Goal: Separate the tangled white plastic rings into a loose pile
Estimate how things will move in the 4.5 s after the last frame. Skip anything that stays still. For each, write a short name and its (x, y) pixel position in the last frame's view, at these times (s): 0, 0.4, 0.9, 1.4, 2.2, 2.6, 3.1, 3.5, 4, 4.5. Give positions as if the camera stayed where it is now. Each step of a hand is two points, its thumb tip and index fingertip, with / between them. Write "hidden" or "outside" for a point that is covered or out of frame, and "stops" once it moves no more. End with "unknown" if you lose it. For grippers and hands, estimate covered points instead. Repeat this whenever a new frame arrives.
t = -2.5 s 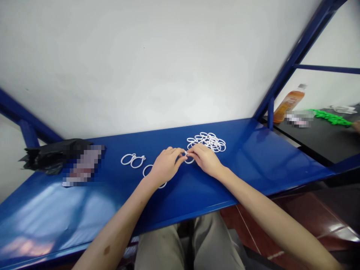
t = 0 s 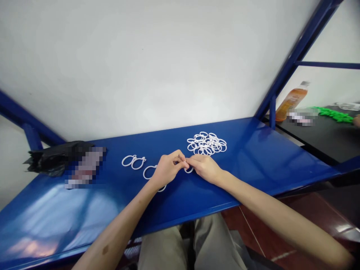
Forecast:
white plastic ring: (189, 167) (186, 159) (208, 140) hidden hidden hidden hidden hidden hidden hidden
white plastic ring: (160, 185) (160, 185) (160, 185) (163, 181) (186, 163) (202, 146) (209, 140) (209, 140) hidden hidden
white plastic ring: (150, 173) (150, 173) (150, 173) (150, 173) (150, 173) (151, 171) (152, 169) (158, 166) (177, 157) (180, 161)
left hand: (186, 163)/(185, 163) (183, 153)/(182, 152) (166, 171)/(172, 162) (169, 175)/(168, 174) (182, 161)/(184, 160) (166, 162)/(171, 155) (159, 170)/(163, 162) (164, 165)/(169, 158) (178, 154)/(176, 152) (184, 156)/(180, 156)
right hand: (193, 162)/(186, 165) (188, 155)/(183, 152) (205, 136)/(206, 138) (203, 139)/(203, 141) (189, 160)/(188, 163) (198, 144)/(195, 144) (207, 139)/(205, 140) (208, 139)/(207, 140) (192, 152)/(191, 148) (186, 159)/(184, 157)

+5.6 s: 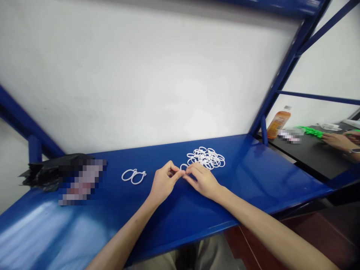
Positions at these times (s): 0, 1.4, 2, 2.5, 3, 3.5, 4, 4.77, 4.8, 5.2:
white plastic ring: (184, 170) (202, 160) hidden hidden hidden hidden hidden hidden hidden hidden
white plastic ring: (138, 178) (168, 174) (180, 177) (180, 180) (182, 179) (208, 155) (208, 155) hidden hidden hidden
white plastic ring: (128, 175) (128, 175) (128, 175) (128, 175) (128, 175) (147, 174) (166, 173) (170, 172) (170, 172) (171, 169)
left hand: (184, 170)/(178, 174) (169, 175)/(173, 176) (182, 169)/(181, 172) (182, 171)/(180, 175) (183, 172)/(184, 174) (150, 166)/(142, 164) (169, 174)/(172, 169) (171, 173)/(175, 171) (171, 173)/(176, 171) (170, 170)/(175, 167)
right hand: (184, 178)/(183, 175) (199, 157)/(197, 159) (184, 175)/(183, 170) (184, 176)/(183, 177) (185, 175)/(186, 175) (205, 154)/(208, 154) (205, 155)/(204, 150) (220, 150)/(229, 132) (220, 150)/(228, 133) (214, 151)/(214, 136)

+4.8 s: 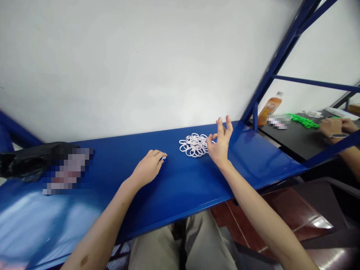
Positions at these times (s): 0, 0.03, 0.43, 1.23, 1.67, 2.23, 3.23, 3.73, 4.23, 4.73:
white plastic ring: (162, 158) (162, 158) (163, 155) (179, 162) (179, 164) (177, 164) (192, 147) (204, 139) hidden hidden
left hand: (163, 159)/(168, 157) (163, 159)/(168, 157) (162, 156)/(167, 153) (175, 159)/(176, 159) (173, 161)/(176, 162) (170, 159)/(173, 162) (172, 162)/(173, 153) (171, 165)/(172, 158) stops
right hand: (212, 136)/(221, 117) (211, 136)/(220, 117) (206, 136)/(206, 121) (181, 157)/(178, 157) (180, 159)/(176, 160) (179, 160)/(175, 158) (189, 146)/(187, 147) (204, 139)/(201, 138) (204, 141)/(201, 140) (192, 143)/(195, 135)

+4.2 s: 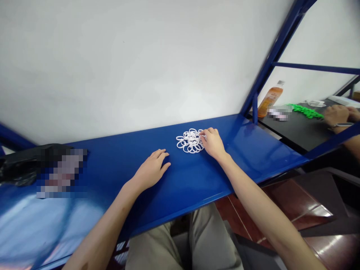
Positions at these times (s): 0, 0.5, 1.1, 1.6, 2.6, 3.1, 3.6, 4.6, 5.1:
left hand: (169, 163)/(169, 156) (168, 163)/(169, 155) (169, 163)/(169, 155) (168, 163)/(168, 155) (168, 163)/(168, 155) (174, 162)/(177, 153) (179, 166)/(182, 157) (172, 161)/(174, 157) (173, 162)/(177, 153)
right hand: (202, 136)/(199, 135) (189, 139)/(192, 131) (184, 144)/(188, 134) (184, 145)/(189, 135) (181, 149)/(187, 135) (187, 142)/(192, 132) (217, 129)/(234, 111) (196, 142)/(195, 136) (196, 141)/(196, 137)

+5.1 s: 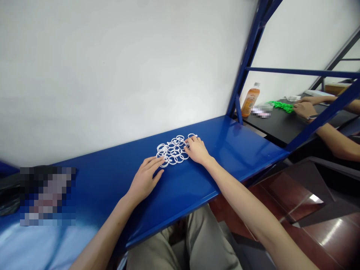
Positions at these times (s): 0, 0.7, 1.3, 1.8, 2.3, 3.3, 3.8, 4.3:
left hand: (163, 169)/(166, 161) (164, 171)/(167, 165) (162, 169)/(163, 169) (159, 166)/(161, 165) (162, 167)/(165, 164) (162, 168)/(165, 167) (162, 168)/(166, 164) (163, 169)/(168, 164)
right hand: (186, 146)/(185, 142) (185, 147)/(185, 144) (187, 148)/(186, 144) (186, 143)/(186, 143) (184, 142)/(183, 143) (192, 144)/(180, 139) (182, 143)/(181, 139) (178, 149)/(182, 140)

